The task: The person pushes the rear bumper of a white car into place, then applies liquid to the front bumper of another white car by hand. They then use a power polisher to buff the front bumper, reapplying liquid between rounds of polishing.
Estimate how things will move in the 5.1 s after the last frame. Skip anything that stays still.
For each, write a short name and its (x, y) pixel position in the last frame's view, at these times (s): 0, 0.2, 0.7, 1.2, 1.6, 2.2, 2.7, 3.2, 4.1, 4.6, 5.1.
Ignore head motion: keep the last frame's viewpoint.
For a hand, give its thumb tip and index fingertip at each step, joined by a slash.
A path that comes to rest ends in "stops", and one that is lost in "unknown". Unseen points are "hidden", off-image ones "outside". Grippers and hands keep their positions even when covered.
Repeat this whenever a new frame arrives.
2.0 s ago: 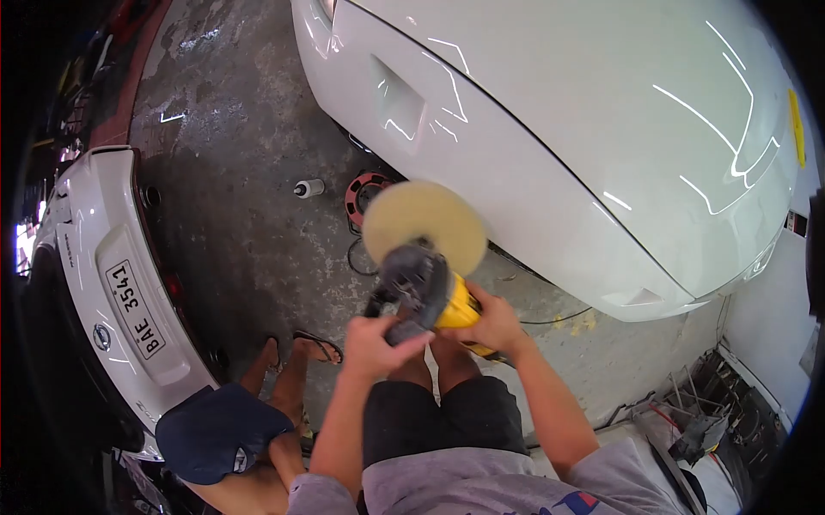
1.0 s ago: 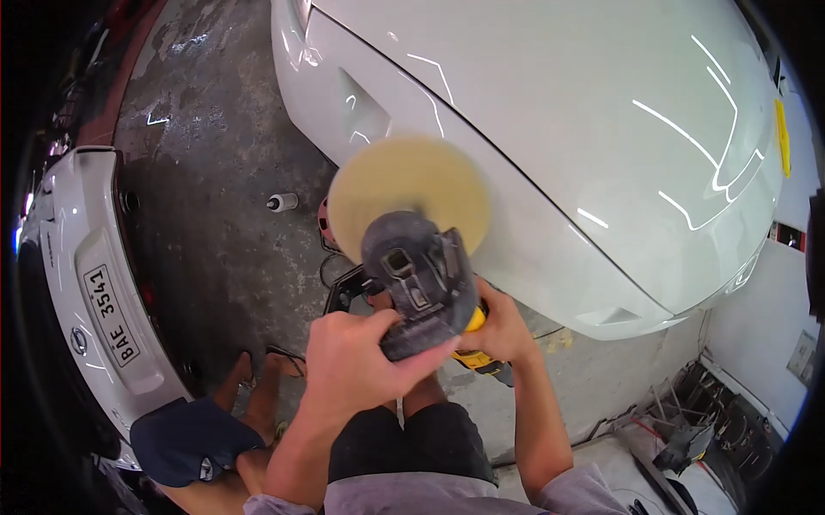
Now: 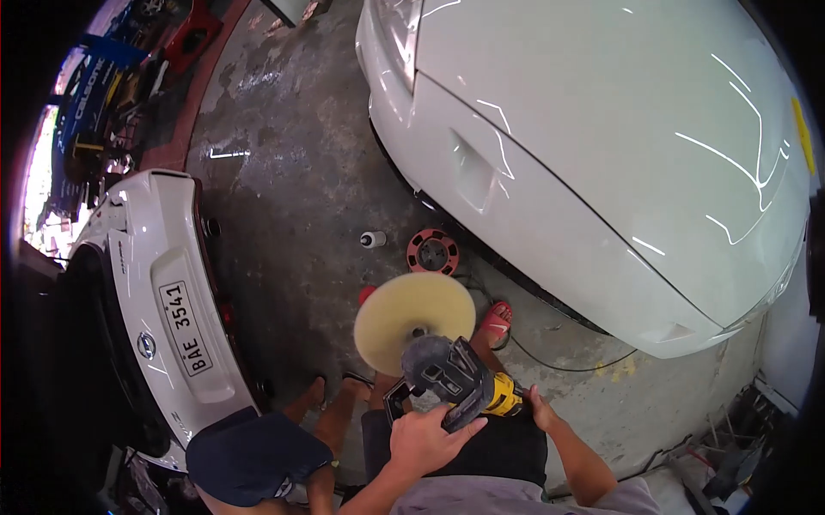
yellow power polisher with wool pad: (441, 364) (435, 355) (311, 325) (162, 242) (208, 82) outside outside outside outside hidden hidden
left hand: (482, 422)/(455, 413) (444, 409)/(425, 403) (246, 381)/(249, 372) (76, 301)/(96, 292) (135, 64)/(149, 84) outside outside outside outside unknown
right hand: (534, 383)/(516, 391) (528, 387)/(519, 395) (434, 401)/(446, 416) (309, 388)/(348, 390) (315, 152)/(335, 204) outside/(267, 16) outside outside outside unknown

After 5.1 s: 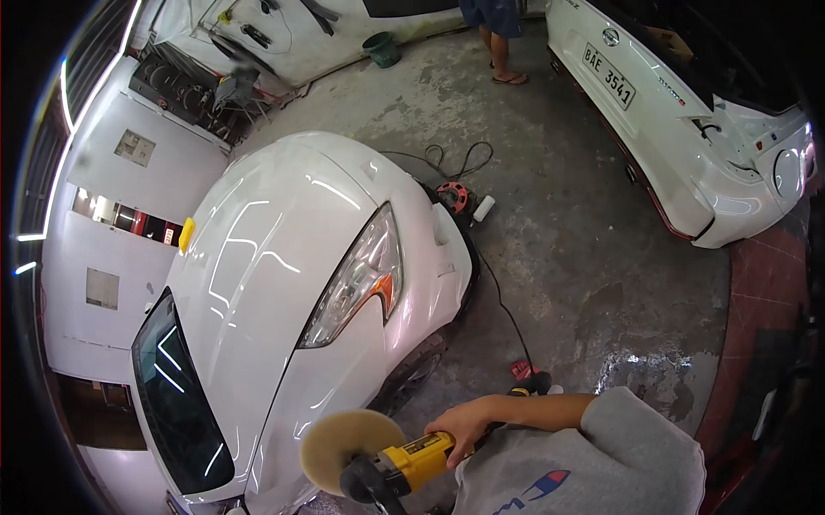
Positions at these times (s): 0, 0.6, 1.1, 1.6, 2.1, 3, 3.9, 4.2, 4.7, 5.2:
yellow power polisher with wool pad: hidden (474, 322) (481, 209) (504, 188) (527, 169) (500, 130) (473, 148) stops

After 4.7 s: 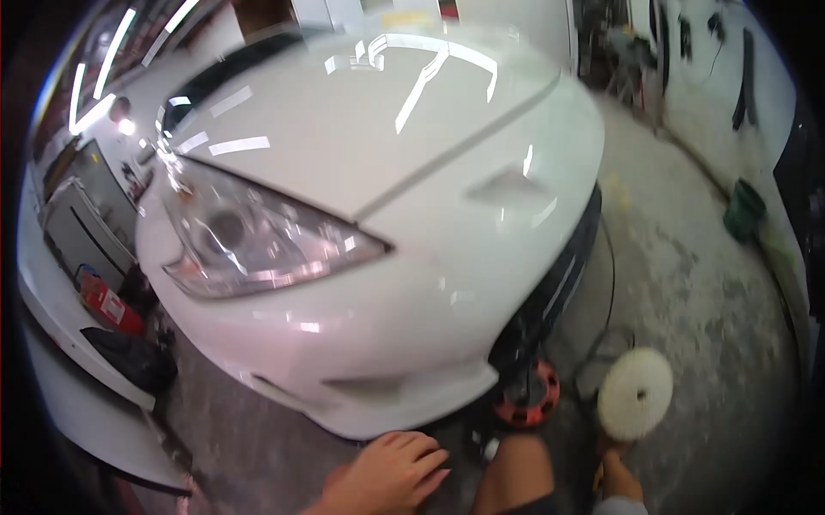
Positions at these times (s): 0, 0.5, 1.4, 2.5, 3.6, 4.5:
white squeeze bottle of polish: (489, 448) (489, 448) (489, 448) (503, 456) (589, 457) (384, 465)
left hand: (446, 467)/(447, 448) (468, 363)/(466, 315) (562, 326)/(558, 303) (409, 462)/(405, 459) (425, 454)/(425, 449) (352, 466)/(395, 464)
right hand: (599, 430)/(614, 415) (603, 426)/(620, 412) (609, 422)/(619, 419) (518, 463)/(538, 443) (600, 472)/(616, 451) (353, 484)/(367, 462)

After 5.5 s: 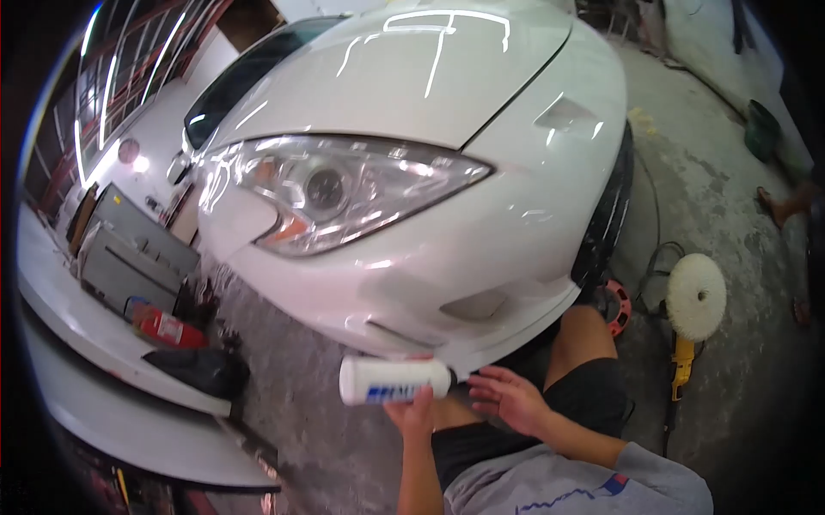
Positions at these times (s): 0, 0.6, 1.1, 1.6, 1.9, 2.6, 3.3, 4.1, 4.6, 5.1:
white squeeze bottle of polish: (397, 381) (408, 372) (404, 375) (391, 383) (394, 406) (394, 398) (417, 393) (596, 274) (670, 173) (710, 178)
left hand: (427, 386)/(405, 360) (432, 375)/(412, 353) (427, 378)/(411, 357) (386, 384)/(399, 368) (380, 409)/(399, 392) (384, 400)/(399, 384) (389, 397)/(404, 384) (565, 270)/(597, 305) (675, 170)/(669, 177) (711, 166)/(719, 172)
right hand: (494, 381)/(482, 371) (499, 377)/(487, 366) (494, 380)/(484, 371) (543, 346)/(524, 331) (612, 196)/(618, 154) (565, 178)/(556, 130) (560, 200)/(563, 150) (608, 290)/(622, 288) (605, 283)/(620, 283) (710, 414)/(709, 394)

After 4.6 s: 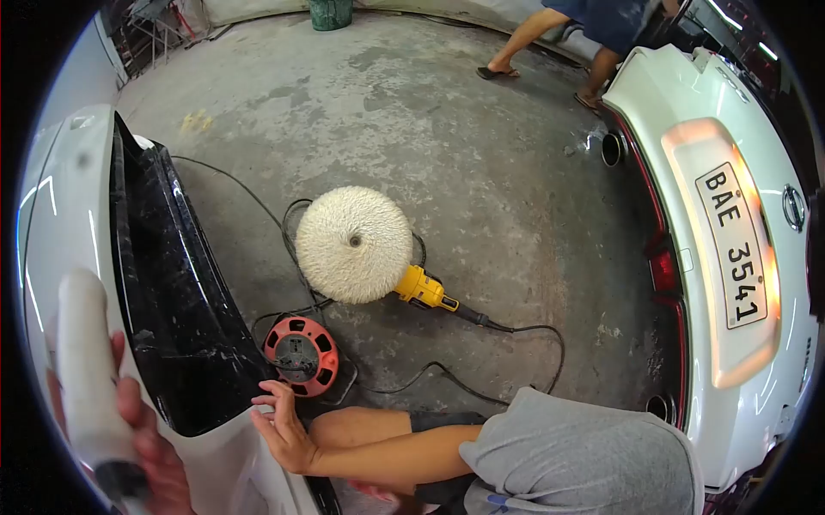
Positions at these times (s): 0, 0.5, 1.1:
white squeeze bottle of polish: (93, 386) (165, 201) (450, 93)
left hand: (83, 410)/(110, 344) (138, 196)/(172, 166) (438, 92)/(476, 80)
right hand: (255, 413)/(264, 383) (516, 391)/(486, 371) (532, 459)/(550, 435)

